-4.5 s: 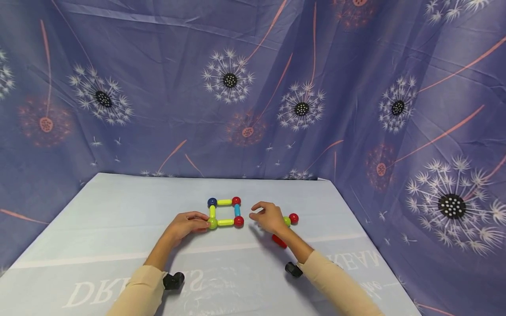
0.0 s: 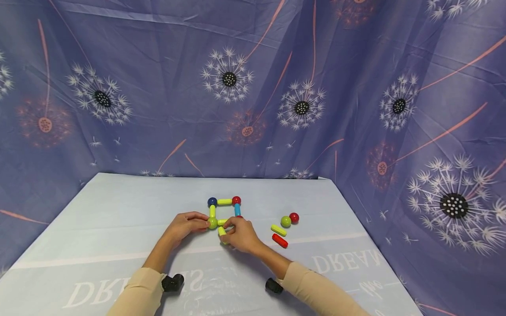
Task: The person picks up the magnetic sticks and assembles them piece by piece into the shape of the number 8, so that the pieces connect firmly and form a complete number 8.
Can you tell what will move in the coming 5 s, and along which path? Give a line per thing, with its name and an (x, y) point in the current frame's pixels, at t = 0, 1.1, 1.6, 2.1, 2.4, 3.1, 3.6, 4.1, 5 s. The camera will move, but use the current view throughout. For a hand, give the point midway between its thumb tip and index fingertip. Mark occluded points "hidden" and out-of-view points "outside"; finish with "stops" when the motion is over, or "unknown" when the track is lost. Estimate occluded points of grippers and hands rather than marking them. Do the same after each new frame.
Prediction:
lime green magnetic stick: (222, 233) (216, 232) (216, 233) (214, 234) stops
right hand: (220, 236) (213, 235) (214, 236) (213, 238) (212, 237) (211, 238) (211, 238) (212, 238) (253, 229)

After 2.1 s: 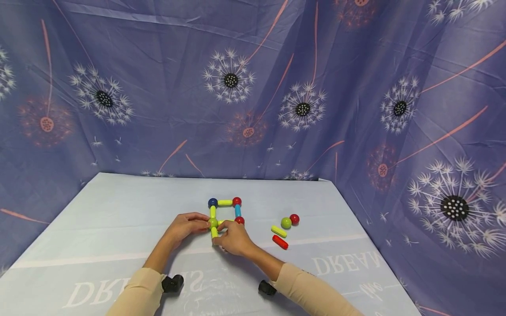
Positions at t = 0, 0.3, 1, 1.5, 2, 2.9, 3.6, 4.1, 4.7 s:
right hand: (213, 238) (212, 238) (211, 238) (211, 239) (212, 239) (254, 230) (276, 232) (284, 223) (286, 224)

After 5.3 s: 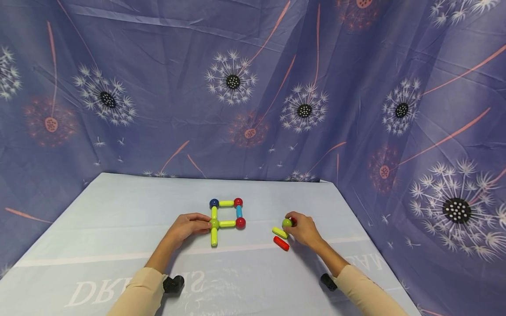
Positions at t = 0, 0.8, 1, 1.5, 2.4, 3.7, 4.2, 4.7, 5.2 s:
lime green magnetic ball: (287, 224) (283, 219) (278, 219) (268, 216) (239, 227) (214, 251) stops
right hand: (286, 226) (282, 221) (277, 220) (265, 217) (236, 229) (210, 255) stops

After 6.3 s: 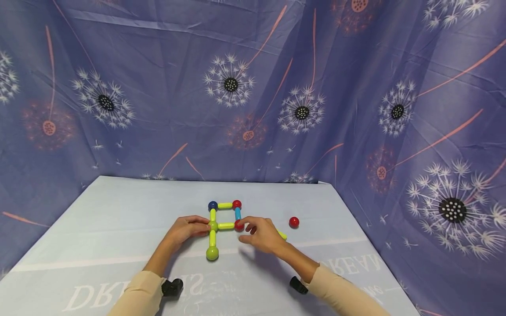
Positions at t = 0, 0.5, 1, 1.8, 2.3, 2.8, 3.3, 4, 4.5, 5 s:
lime green magnetic stick: (282, 235) (282, 235) (282, 235) (278, 233) (279, 234) (278, 233) (278, 233) (273, 228) (262, 229) (249, 235)
left hand: (208, 227) (208, 227) (205, 228) (209, 253) stops
right hand: (237, 234) (254, 232) (270, 232) (279, 233) (280, 236) (280, 237) (280, 237) (274, 232) (263, 233) (250, 239)

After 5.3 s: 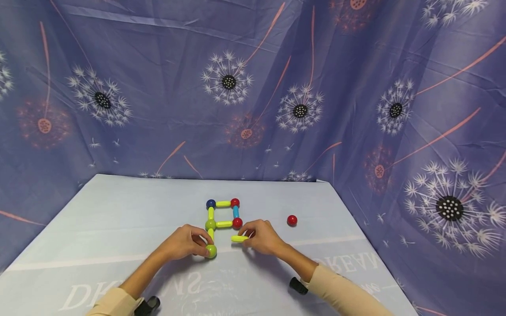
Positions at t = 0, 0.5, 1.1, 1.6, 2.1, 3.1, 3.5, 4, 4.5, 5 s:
lime green magnetic stick: (240, 239) (233, 246) (228, 249) stops
right hand: (241, 243) (233, 250) (228, 253) (226, 253) (226, 253) (257, 227) (277, 217) (290, 217) (292, 221) (291, 222)

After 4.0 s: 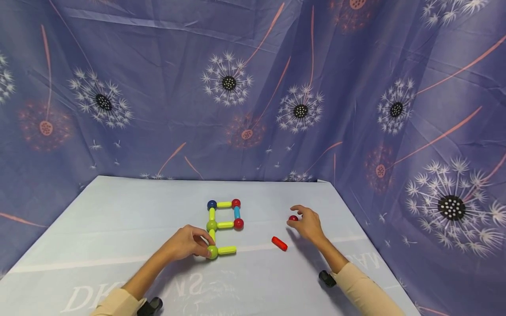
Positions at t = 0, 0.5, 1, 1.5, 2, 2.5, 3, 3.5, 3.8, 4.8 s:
red magnetic ball: (293, 220) (293, 220) (293, 220) (291, 218) (281, 217) (268, 222) (257, 235) (251, 243) (247, 245) (241, 247)
right hand: (291, 217) (293, 221) (293, 223) (291, 220) (280, 220) (267, 225) (254, 238) (249, 247) (245, 250) (238, 250)

